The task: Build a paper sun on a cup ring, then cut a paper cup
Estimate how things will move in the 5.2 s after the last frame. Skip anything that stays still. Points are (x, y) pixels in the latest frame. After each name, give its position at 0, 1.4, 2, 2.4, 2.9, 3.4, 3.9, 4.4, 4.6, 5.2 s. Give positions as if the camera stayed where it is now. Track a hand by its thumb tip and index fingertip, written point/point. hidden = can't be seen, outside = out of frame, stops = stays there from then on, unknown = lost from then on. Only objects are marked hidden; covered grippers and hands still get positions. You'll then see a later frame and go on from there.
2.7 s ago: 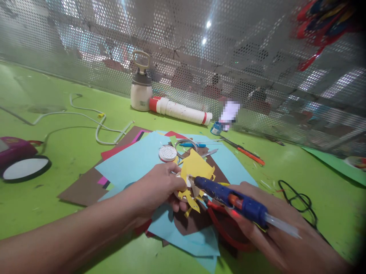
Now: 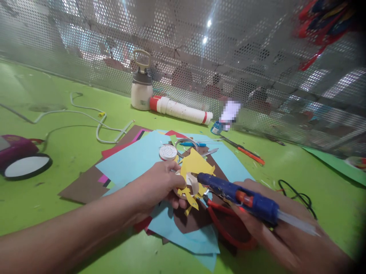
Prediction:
blue hot glue gun: (240, 198) (247, 155) (227, 146) (227, 147) (229, 148) (219, 157) (224, 162) stops
white cup ring with yellow paper cutouts: (189, 188) (193, 188) (193, 187) (191, 185) (191, 186) (191, 188) (193, 195) (192, 202) (189, 201) (195, 196)
left hand: (188, 187)/(191, 175) (197, 188)/(193, 172) (194, 188)/(193, 172) (194, 186)/(192, 175) (194, 187)/(192, 174) (195, 188)/(194, 174) (196, 193)/(196, 182) (201, 200)/(198, 190) (197, 204)/(196, 191) (198, 191)/(198, 192)
right hand: (240, 212)/(226, 198) (239, 157)/(243, 155) (227, 152)/(227, 146) (228, 151)/(227, 146) (228, 152)/(226, 146) (225, 160)/(222, 154) (223, 186)/(217, 187) (198, 205)/(197, 210) (195, 207)/(198, 213) (210, 189)/(208, 195)

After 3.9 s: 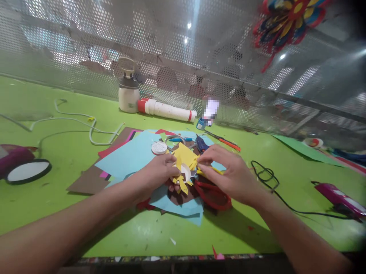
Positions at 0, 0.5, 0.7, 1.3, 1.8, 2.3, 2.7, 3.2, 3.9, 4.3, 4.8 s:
white cup ring with yellow paper cutouts: (182, 176) (182, 181) (180, 181) (184, 176) (183, 176) (182, 176) (183, 176) (185, 178) (185, 181) (185, 184) (185, 185)
left hand: (184, 173)/(184, 166) (188, 177)/(186, 172) (186, 181)/(185, 172) (186, 171)/(186, 173) (190, 173)/(185, 169) (189, 176)/(185, 166) (193, 174)/(185, 163) (193, 176)/(186, 166) (188, 181)/(186, 172) (186, 185)/(187, 176) (185, 187)/(188, 179)
right hand: (203, 163)/(199, 165) (187, 183)/(186, 186) (185, 185)/(187, 189) (194, 169)/(194, 174) (193, 175)/(194, 180) (198, 173)/(193, 175) (189, 171)/(193, 174) (191, 171)/(194, 176) (195, 175)/(198, 179) (193, 176)/(195, 181) (194, 177)/(195, 182)

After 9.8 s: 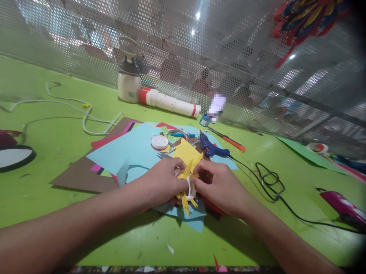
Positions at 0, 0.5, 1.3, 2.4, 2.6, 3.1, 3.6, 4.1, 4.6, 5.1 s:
white cup ring with yellow paper cutouts: (188, 187) (188, 187) (188, 187) (188, 189) (189, 189) (188, 183) (190, 179) (193, 180) stops
left hand: (189, 187)/(189, 176) (188, 187)/(189, 176) (189, 187)/(191, 177) (189, 189)/(190, 180) (189, 189)/(192, 181) (193, 183)/(195, 183) (195, 175)/(189, 165) (203, 173)/(194, 169) (207, 173)/(195, 169) (207, 173)/(197, 167)
right hand: (195, 180)/(197, 184) (195, 179)/(196, 184) (198, 172)/(200, 167) (193, 178)/(186, 168) (197, 171)/(193, 161) (212, 156)/(218, 163) (203, 163)/(209, 178) (199, 162)/(201, 175) (204, 164)/(202, 178) (209, 158)/(202, 174)

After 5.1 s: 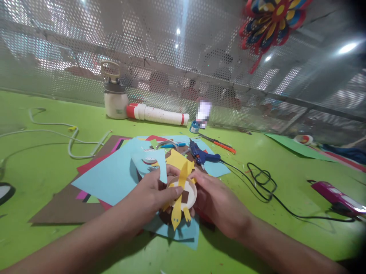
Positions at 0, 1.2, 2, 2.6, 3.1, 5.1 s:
blue hot glue gun: (200, 155) (200, 155) (200, 155) (200, 155) (198, 153) (207, 188)
white cup ring with yellow paper cutouts: (182, 194) (182, 192) (182, 190) (177, 185) (178, 187) (171, 181)
left hand: (192, 186)/(184, 181) (184, 190)/(191, 179) (188, 189)/(188, 179) (180, 189)/(184, 177) (178, 191)/(177, 171) (177, 180)/(173, 173)
right hand: (193, 171)/(188, 188) (185, 181)/(188, 170) (185, 179)/(188, 165) (208, 155)/(206, 152) (201, 155)/(201, 151) (209, 202)/(200, 180)

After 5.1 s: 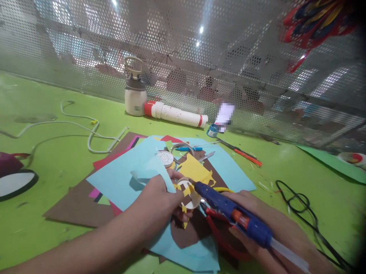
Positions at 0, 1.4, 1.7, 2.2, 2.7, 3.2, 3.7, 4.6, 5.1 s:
blue hot glue gun: (233, 212) (231, 212) (231, 212) (231, 213) (233, 213) (232, 214) (236, 209) (235, 166) (214, 160)
left hand: (195, 194)/(189, 183) (191, 193)/(187, 177) (193, 192)/(188, 178) (190, 198)/(188, 180) (190, 200)/(188, 184) (193, 199)/(188, 183) (191, 201)/(190, 185) (192, 197)/(190, 179) (189, 193)/(187, 176)
right hand: (234, 230)/(224, 199) (241, 230)/(228, 202) (243, 230)/(228, 203) (243, 230)/(228, 205) (244, 231)/(227, 206) (240, 231)/(224, 204) (244, 226)/(230, 201) (235, 174)/(234, 163) (220, 164)/(215, 158)

